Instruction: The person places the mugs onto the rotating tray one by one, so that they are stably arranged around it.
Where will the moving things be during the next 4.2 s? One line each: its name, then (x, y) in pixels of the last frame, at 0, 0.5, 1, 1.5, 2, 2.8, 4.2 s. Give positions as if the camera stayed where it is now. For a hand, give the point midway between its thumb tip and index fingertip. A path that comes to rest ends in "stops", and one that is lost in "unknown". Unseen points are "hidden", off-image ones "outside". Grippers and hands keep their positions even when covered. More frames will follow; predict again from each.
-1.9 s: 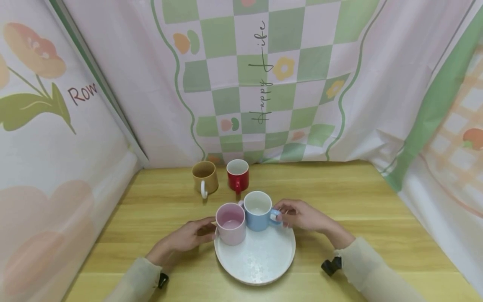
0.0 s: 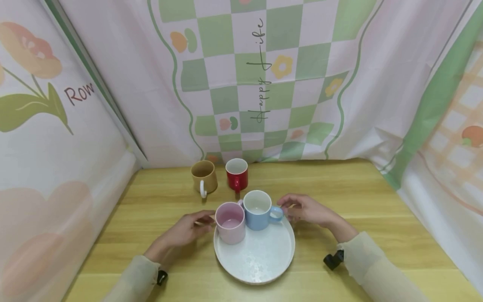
light blue mug with white inside: (258, 210) (258, 210) (259, 210) (260, 210) (262, 210) (264, 213) (268, 214)
pink mug: (230, 222) (230, 222) (230, 223) (231, 221) (232, 220) (234, 218) (237, 215)
left hand: (224, 220) (218, 214) (213, 206) (206, 197) (204, 192) (208, 190) (215, 185)
right hand: (291, 209) (291, 211) (291, 214) (293, 216) (293, 217) (295, 218) (297, 221)

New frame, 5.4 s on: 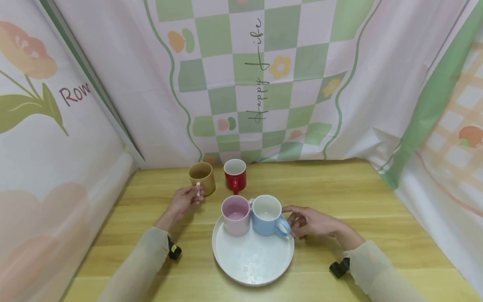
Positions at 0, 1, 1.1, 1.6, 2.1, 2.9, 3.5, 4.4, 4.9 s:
mustard yellow mug with white handle: (202, 180) (196, 180) (195, 180) (192, 183) (193, 186) (193, 196) (196, 206) (210, 217) (222, 227)
left hand: (211, 187) (205, 189) (204, 189) (200, 193) (200, 199) (199, 211) (201, 224) (212, 240) (222, 251)

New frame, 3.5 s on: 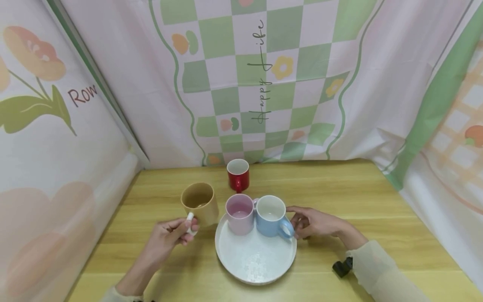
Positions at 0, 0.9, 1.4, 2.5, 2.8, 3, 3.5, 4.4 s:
mustard yellow mug with white handle: (199, 205) (213, 216) (225, 225) (256, 236) (262, 239) (265, 240) (270, 245) (273, 246)
left hand: (204, 222) (215, 238) (224, 249) (255, 261) (261, 263) (262, 263) (267, 266) (269, 265)

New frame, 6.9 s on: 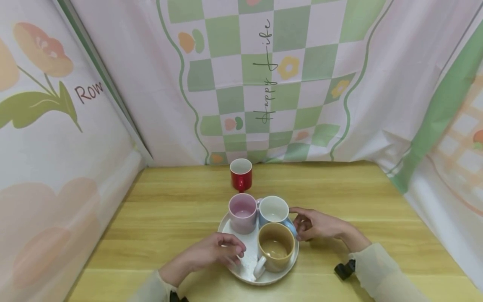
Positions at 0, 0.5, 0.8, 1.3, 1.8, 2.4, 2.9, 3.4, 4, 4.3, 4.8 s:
left hand: (252, 252) (238, 235) (233, 225) (230, 212) (230, 201) (234, 193) (239, 190) (245, 187) (249, 184) (250, 185) (245, 185)

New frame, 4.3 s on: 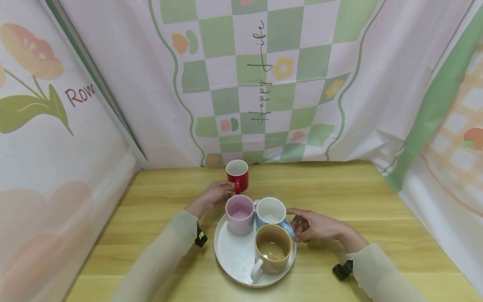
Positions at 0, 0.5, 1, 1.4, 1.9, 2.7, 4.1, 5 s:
red mug with white inside: (238, 175) (236, 178) (236, 178) (236, 178) (236, 178) (235, 179) (224, 182) (211, 189)
left hand: (246, 186) (242, 187) (243, 186) (245, 186) (245, 186) (241, 186) (227, 190) (214, 201)

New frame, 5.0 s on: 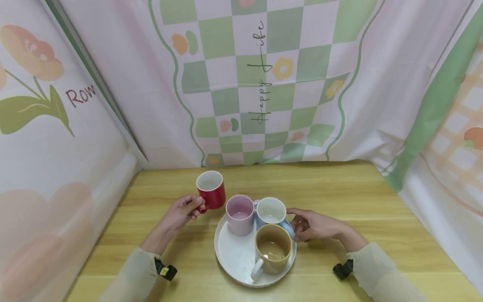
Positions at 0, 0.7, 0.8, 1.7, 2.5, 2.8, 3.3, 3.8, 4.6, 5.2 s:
red mug with white inside: (211, 190) (205, 198) (205, 199) (206, 217) (223, 232) (231, 236) (239, 239) (239, 241) stops
left hand: (214, 201) (205, 211) (204, 213) (201, 235) (214, 251) (221, 254) (228, 257) (229, 258) (231, 253) (232, 252)

